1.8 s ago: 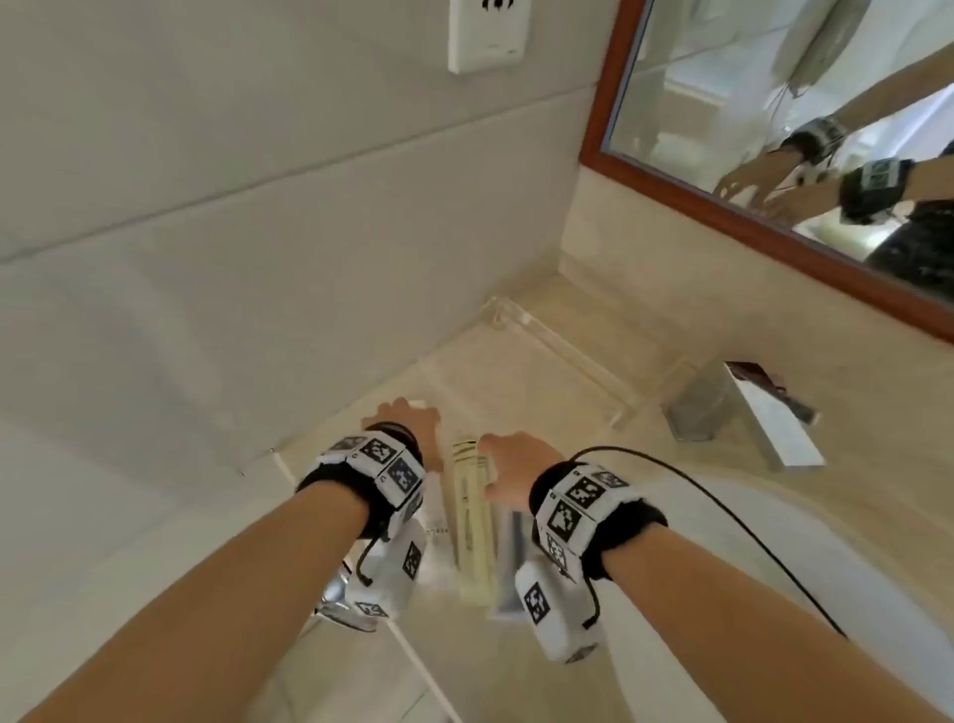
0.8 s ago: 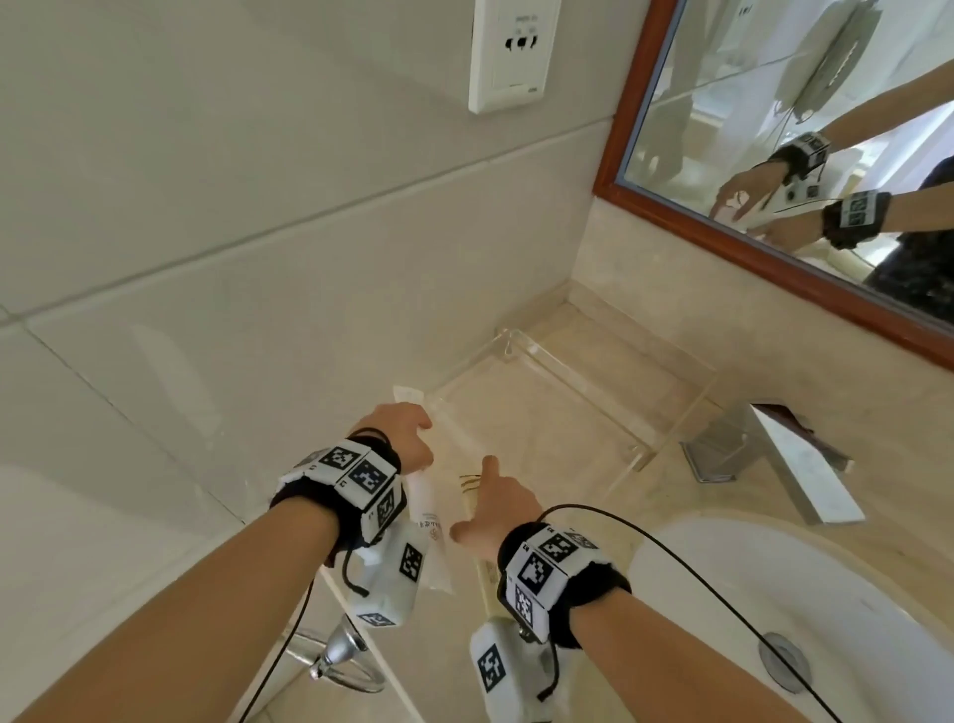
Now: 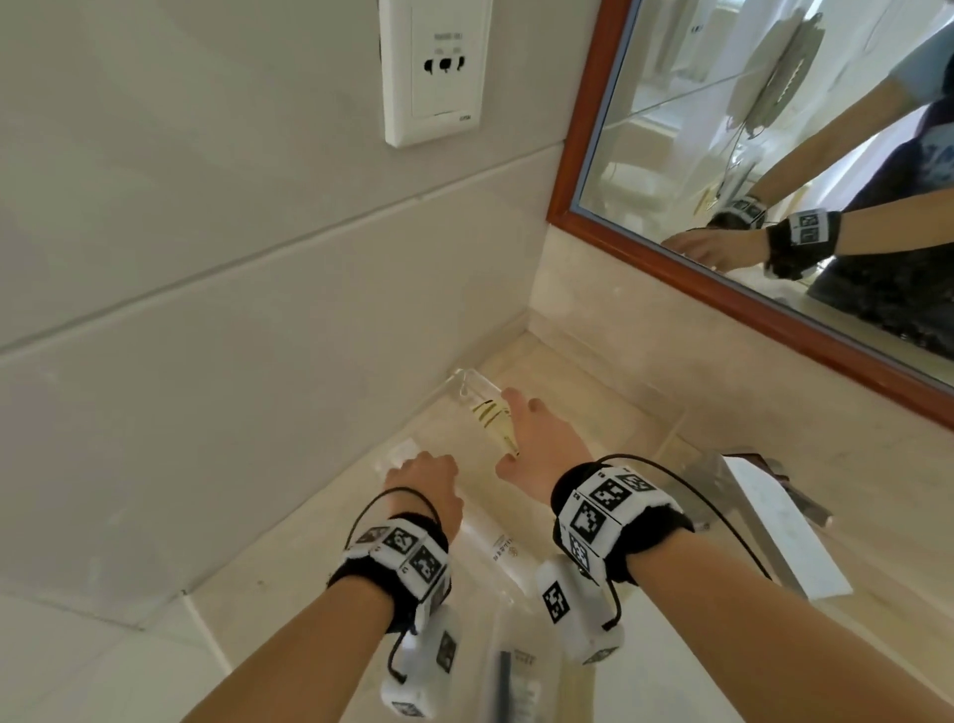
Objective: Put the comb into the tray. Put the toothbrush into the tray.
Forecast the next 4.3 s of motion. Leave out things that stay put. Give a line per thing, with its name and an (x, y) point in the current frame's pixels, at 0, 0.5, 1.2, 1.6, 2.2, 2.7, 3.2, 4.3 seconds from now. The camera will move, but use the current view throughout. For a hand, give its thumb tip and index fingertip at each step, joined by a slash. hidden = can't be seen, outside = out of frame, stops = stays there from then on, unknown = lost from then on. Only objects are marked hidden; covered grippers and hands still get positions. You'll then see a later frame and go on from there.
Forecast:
long yellow comb packet: (507, 437) (474, 448) (481, 477) (486, 490) (502, 506) stops
razor in clear wrapper: (514, 678) (514, 678) (514, 678) (514, 678) (514, 678) (468, 696) (461, 666) (514, 473)
round white soap: hidden hidden hidden hidden hidden (341, 667) (359, 636) (439, 429)
left hand: (458, 493)/(453, 463) (467, 501)/(474, 500) (468, 515)/(486, 502) (460, 520)/(471, 493) (390, 642)/(393, 574) (318, 683)/(344, 638) (346, 638)/(362, 601) (447, 431)/(438, 402)
right hand: (504, 458)/(502, 399) (479, 466)/(469, 410) (493, 505)/(478, 467) (512, 523)/(487, 471) (478, 649)/(486, 611) outside/(424, 634) (469, 719)/(428, 647) (536, 476)/(518, 460)

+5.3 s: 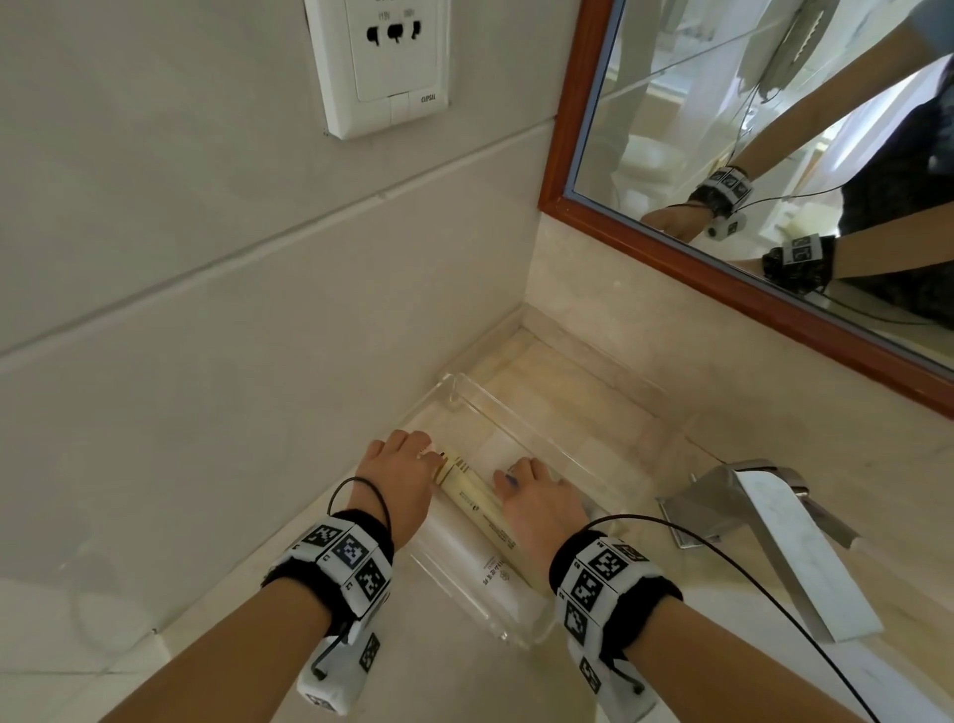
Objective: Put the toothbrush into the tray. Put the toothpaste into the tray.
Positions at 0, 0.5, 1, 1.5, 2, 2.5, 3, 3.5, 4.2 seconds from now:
razor in clear wrapper: (514, 483) (522, 482) (534, 489) stops
left hand: (414, 497)/(437, 474) (436, 481)/(453, 448) (589, 509)/(595, 466) outside outside outside outside outside outside
right hand: (522, 506)/(507, 468) (534, 509)/(516, 478) (674, 539)/(647, 505) outside outside outside outside outside outside

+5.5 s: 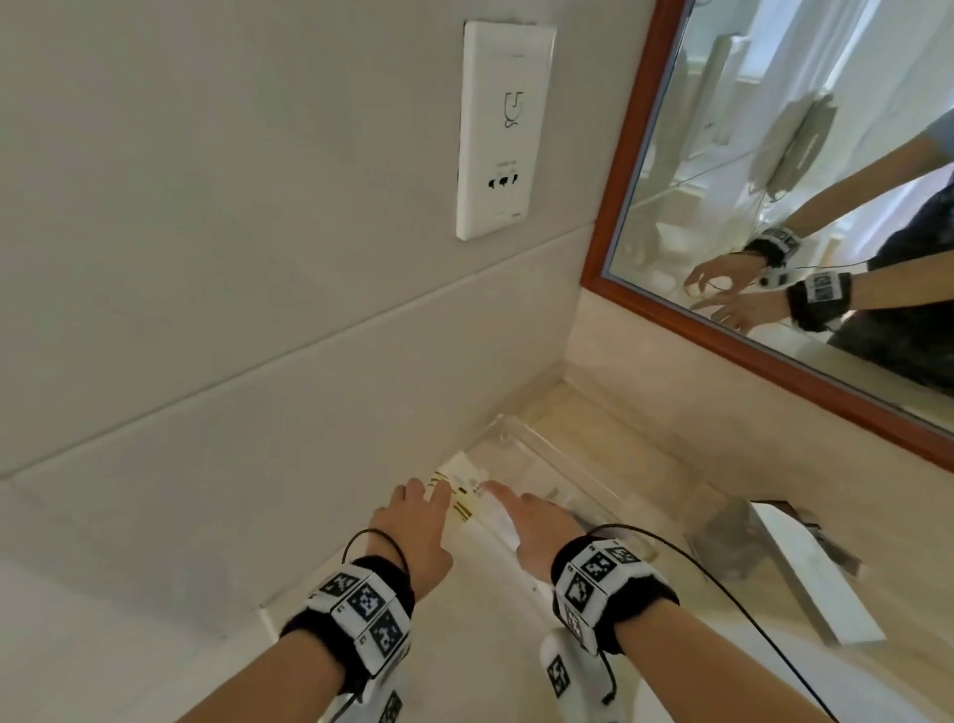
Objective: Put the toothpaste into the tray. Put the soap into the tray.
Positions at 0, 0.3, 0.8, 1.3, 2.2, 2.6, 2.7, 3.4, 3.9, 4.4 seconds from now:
small yellow striped packet: (452, 493) (443, 492) (463, 486) (541, 495) (510, 457) (514, 460) stops
long white toothbrush packet: (504, 522) (495, 538) (502, 541) (549, 532) stops
left hand: (440, 544)/(443, 490) (431, 538)/(435, 489) (446, 522)/(453, 479) (510, 510)/(539, 479) (510, 498)/(530, 467) (516, 496)/(532, 461) (517, 495)/(529, 461) (512, 490)/(520, 455) (655, 522)/(661, 507) outside
right hand: (525, 539)/(482, 474) (520, 533)/(492, 503) (516, 546)/(515, 526) (597, 501)/(595, 509) (561, 516)/(551, 516) (570, 533)/(549, 506) (571, 531)/(551, 506) (575, 542)/(548, 500) (707, 547)/(690, 524) outside

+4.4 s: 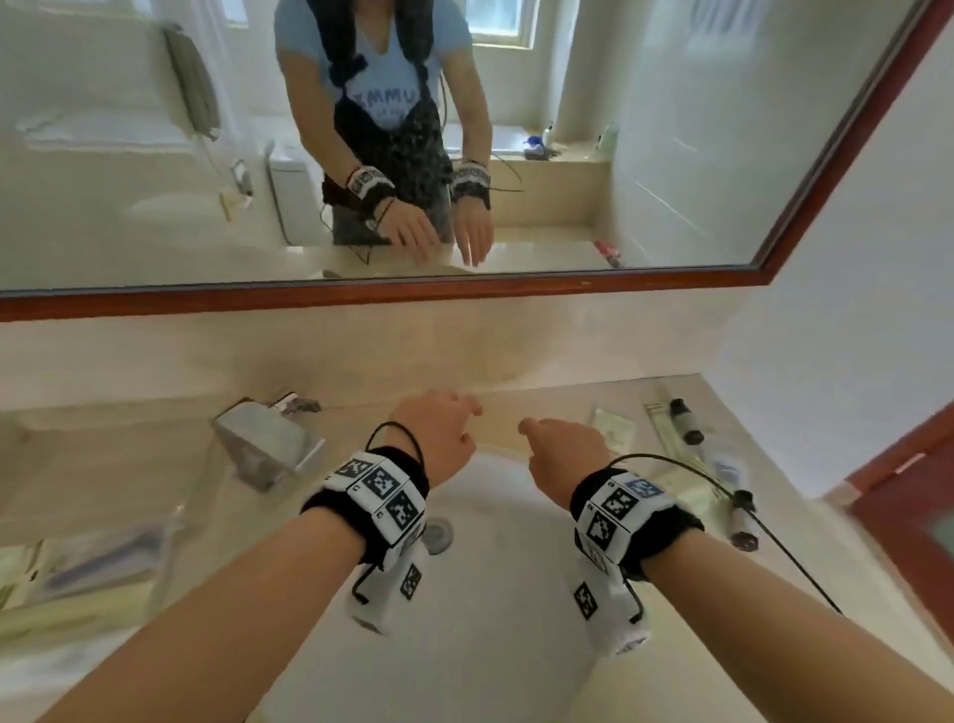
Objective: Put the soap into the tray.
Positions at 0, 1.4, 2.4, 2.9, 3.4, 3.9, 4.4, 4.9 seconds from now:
small yellow striped packet: (614, 432) (620, 446) (416, 500) (212, 589) (8, 580) (38, 567) (20, 565) outside
small yellow striped packet: hidden (680, 442) (440, 467) (232, 581) (50, 594) outside outside outside
left hand: (473, 423)/(483, 400) (618, 454)/(613, 431) (412, 526)/(401, 498) (178, 631)/(177, 591) outside outside/(5, 570) outside outside
right hand: (535, 447)/(520, 429) (669, 467)/(671, 434) (465, 479)/(438, 452) (283, 573)/(247, 554) (129, 581)/(91, 569) (68, 583)/(24, 569) (87, 632)/(41, 593) outside

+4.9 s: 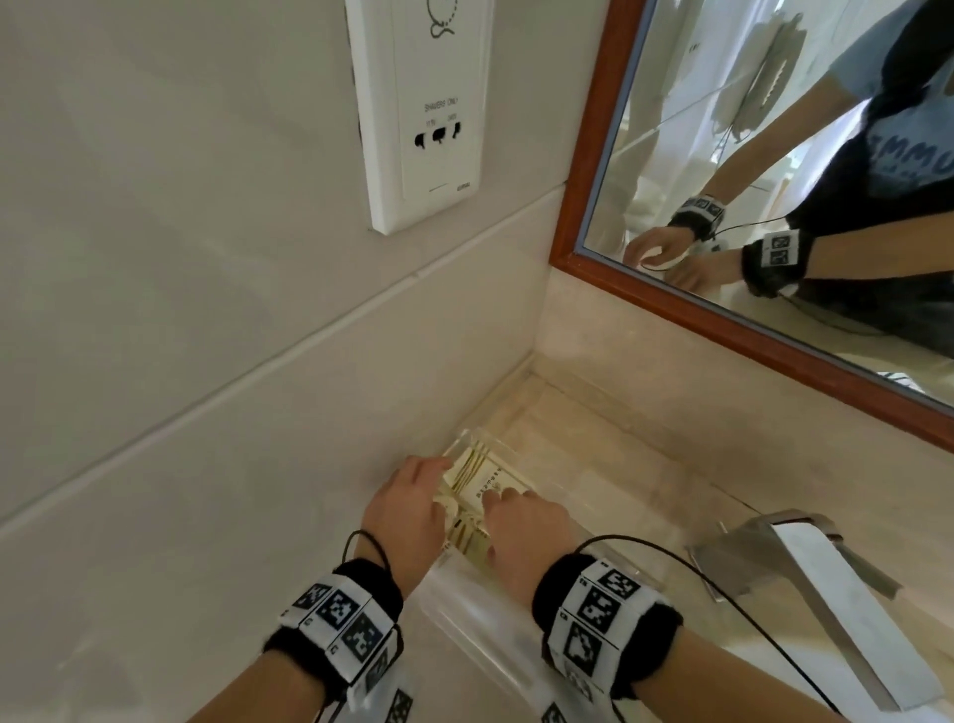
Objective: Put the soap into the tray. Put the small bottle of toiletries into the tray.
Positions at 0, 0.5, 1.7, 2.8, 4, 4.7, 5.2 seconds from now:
small yellow striped packet: (483, 480) (465, 473) (492, 470) hidden hidden hidden hidden
small yellow striped packet: (468, 532) (463, 516) (502, 485) (492, 493) stops
left hand: (430, 499)/(454, 455) (417, 510)/(436, 463) (494, 495)/(493, 460) (699, 572)/(730, 546) outside outside outside
right hand: (497, 528)/(491, 496) (495, 507)/(477, 487) (484, 554)/(496, 554) (765, 594)/(733, 574) outside outside outside

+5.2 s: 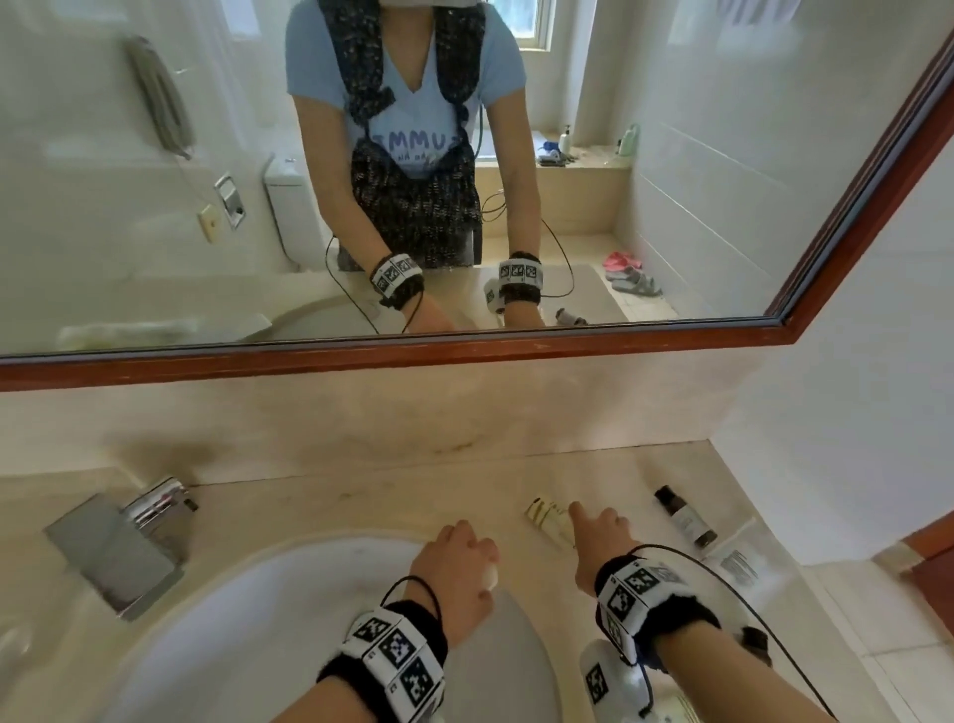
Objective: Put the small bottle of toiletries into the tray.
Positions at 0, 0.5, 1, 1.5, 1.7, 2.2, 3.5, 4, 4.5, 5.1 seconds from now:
round white soap: (489, 577) (243, 675) outside outside outside outside outside hidden hidden hidden
long yellow comb packet: (562, 528) (340, 624) outside outside outside outside hidden hidden hidden hidden
left hand: (488, 581)/(496, 548) (292, 687)/(306, 631) outside outside outside outside outside (354, 628)/(372, 606) (668, 713)/(666, 660) (660, 719)/(657, 651)
right hand: (591, 571)/(577, 514) (399, 653)/(357, 589) outside outside outside outside outside (450, 646)/(439, 619) (736, 711)/(713, 658) (744, 683)/(731, 615)

